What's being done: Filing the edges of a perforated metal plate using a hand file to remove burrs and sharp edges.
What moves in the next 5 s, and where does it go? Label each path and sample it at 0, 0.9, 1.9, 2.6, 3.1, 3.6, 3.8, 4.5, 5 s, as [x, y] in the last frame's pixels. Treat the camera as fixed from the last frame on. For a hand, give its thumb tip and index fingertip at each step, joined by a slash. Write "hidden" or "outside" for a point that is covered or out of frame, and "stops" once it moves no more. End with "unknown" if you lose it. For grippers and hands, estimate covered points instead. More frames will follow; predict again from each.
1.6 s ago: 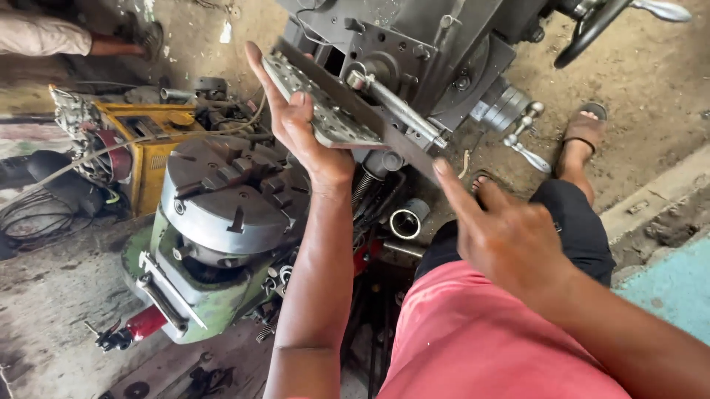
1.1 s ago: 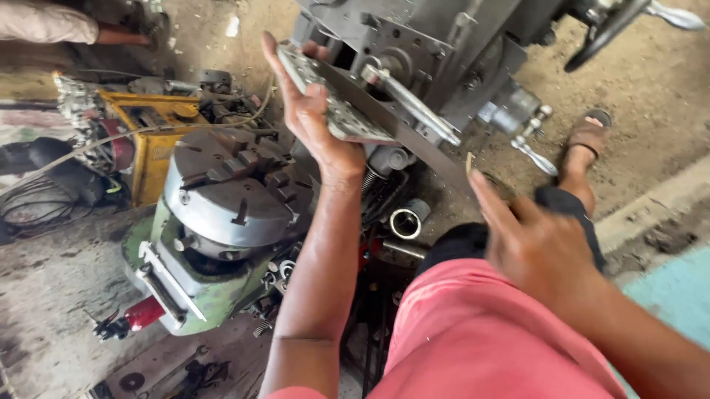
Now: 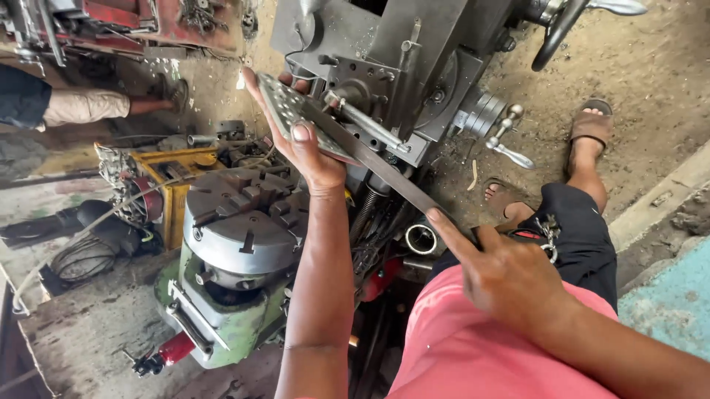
perforated metal plate: [300, 116] [294, 108] [297, 108] [303, 121] [317, 126] [308, 144] [311, 151] [286, 130] [301, 130]
flat hand file: [386, 172] [386, 180] [348, 143] [361, 158] [375, 163] [345, 150] [352, 148] [375, 162] [372, 167]
left hand: [296, 130]/[246, 76] [296, 115]/[246, 68] [294, 113]/[261, 63] [270, 78]/[263, 58] [276, 82]/[258, 62] [244, 115]/[269, 88] [266, 117]/[289, 99] [338, 165]/[238, 100] [352, 168]/[253, 103]
right hand: [464, 253]/[427, 206] [463, 267]/[427, 213] [415, 224]/[383, 178] [431, 250]/[398, 200] [444, 255]/[408, 206] [425, 227]/[382, 179] [438, 217]/[392, 178] [459, 248]/[418, 200] [450, 240]/[406, 202]

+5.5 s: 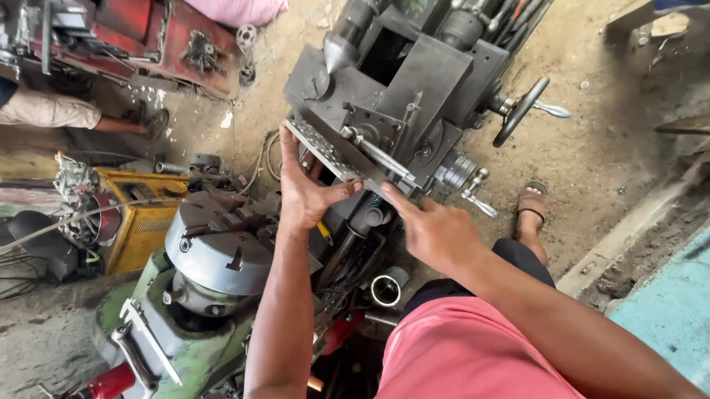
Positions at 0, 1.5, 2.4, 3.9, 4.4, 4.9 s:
perforated metal plate: [321, 151] [322, 149] [331, 148] [327, 136] [333, 150] [335, 142]
flat hand file: [358, 160] [371, 176] [390, 184] [364, 166] [379, 190] [371, 177]
left hand: [358, 186]/[278, 122] [365, 185]/[284, 123] [353, 178]/[297, 111] [357, 176]/[308, 112] [342, 174]/[331, 137] [345, 165]/[332, 137]
right hand: [414, 220]/[386, 188] [427, 245]/[396, 202] [447, 263]/[419, 220] [412, 248]/[391, 201] [427, 267]/[404, 219] [413, 263]/[392, 212]

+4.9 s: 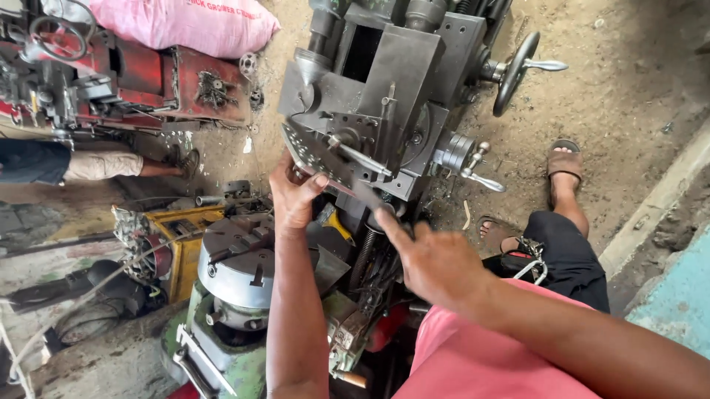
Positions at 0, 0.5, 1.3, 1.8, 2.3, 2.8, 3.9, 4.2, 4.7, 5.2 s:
perforated metal plate: [312, 160] [316, 159] [307, 165] [302, 181] [299, 186] [307, 184] [305, 184] [322, 182] [318, 189] [316, 178]
flat hand file: [355, 184] [377, 198] [351, 182] [352, 188] [366, 192] [371, 192] [353, 180] [380, 198] [366, 197] [364, 204]
left hand: [321, 180]/[312, 154] [318, 166]/[305, 142] [303, 165]/[268, 127] [299, 175]/[279, 158] [288, 178]/[281, 164] [293, 178]/[284, 164] [292, 174]/[281, 164] [296, 166]/[283, 154] [313, 171]/[288, 159] [316, 162]/[283, 149]
right hand: [412, 259]/[382, 213] [440, 284]/[404, 230] [416, 245]/[380, 208] [427, 247]/[390, 215] [435, 255]/[398, 219] [441, 254]/[401, 214] [437, 246]/[398, 207] [452, 261]/[411, 228] [436, 261]/[400, 228] [438, 269]/[403, 233]

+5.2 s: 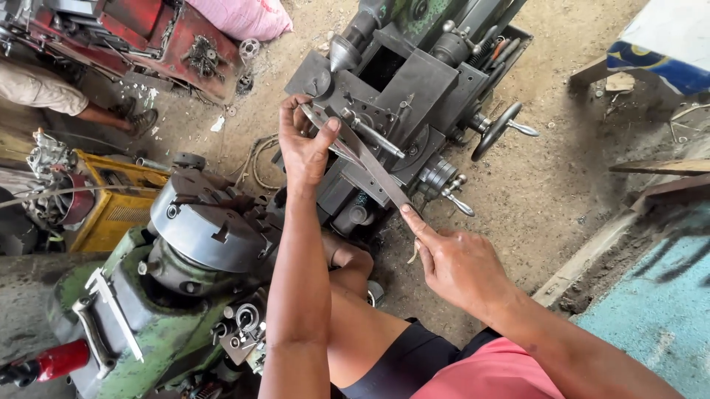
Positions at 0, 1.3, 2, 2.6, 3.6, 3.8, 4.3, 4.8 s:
flat hand file: [375, 171] [356, 144] [356, 142] [371, 163] [372, 170] [371, 167] [374, 170] [360, 137]
left hand: [342, 121]/[310, 101] [318, 117]/[307, 103] [330, 118]/[310, 102] [322, 115]/[308, 101] [310, 107]/[316, 105] [302, 110]/[313, 101] [312, 96]/[318, 92] [312, 97]/[316, 93]
right hand: [424, 247]/[401, 208] [408, 228]/[384, 186] [406, 221]/[384, 176] [418, 245]/[391, 198] [413, 245]/[398, 202] [418, 245]/[400, 203] [428, 235]/[402, 193] [411, 206]/[386, 164]

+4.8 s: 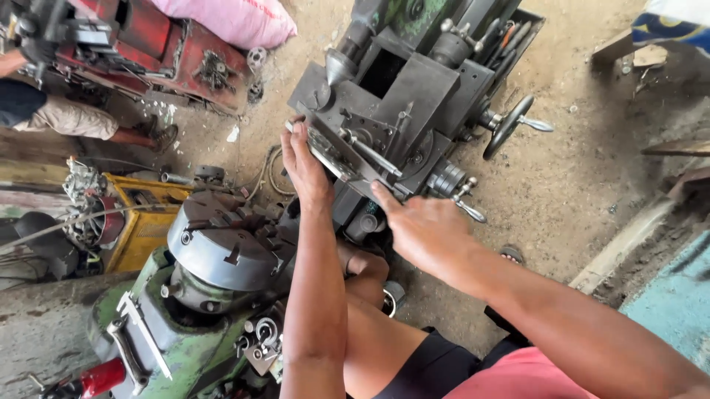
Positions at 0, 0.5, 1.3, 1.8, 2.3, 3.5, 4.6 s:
perforated metal plate: [322, 152] [320, 153] [319, 149] [327, 154] [321, 152] [328, 165] [321, 154]
flat hand file: [353, 158] [362, 179] [370, 181] [351, 154] [361, 180] [375, 192] [359, 177]
left hand: [301, 121]/[307, 115] [305, 121]/[309, 116] [303, 124]/[308, 119] [305, 125]/[308, 119] [305, 124]/[308, 116] [356, 195]/[295, 126] [345, 176]/[284, 114]
right hand: [410, 225]/[382, 183] [416, 244]/[388, 202] [428, 250]/[396, 208] [406, 224]/[377, 188] [419, 256]/[388, 206] [429, 261]/[404, 219] [412, 247]/[388, 202]

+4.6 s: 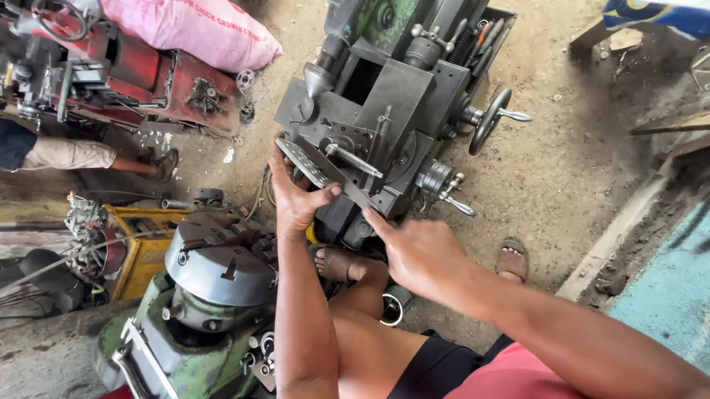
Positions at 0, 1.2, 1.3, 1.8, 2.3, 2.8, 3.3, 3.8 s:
flat hand file: [343, 183] [356, 180] [349, 178] [365, 190] [373, 208] [365, 197] [346, 184] [360, 195]
left hand: [332, 183]/[268, 130] [337, 192]/[275, 144] [334, 189]/[277, 142] [312, 172]/[295, 136] [315, 178]/[294, 134] [323, 178]/[294, 134] [319, 175]/[290, 137] [327, 175]/[287, 136]
right hand: [400, 246]/[373, 204] [417, 250]/[384, 209] [403, 239]/[376, 205] [422, 262]/[398, 224] [429, 277]/[404, 240] [416, 266]/[386, 223] [401, 252]/[371, 212] [416, 262]/[383, 220]

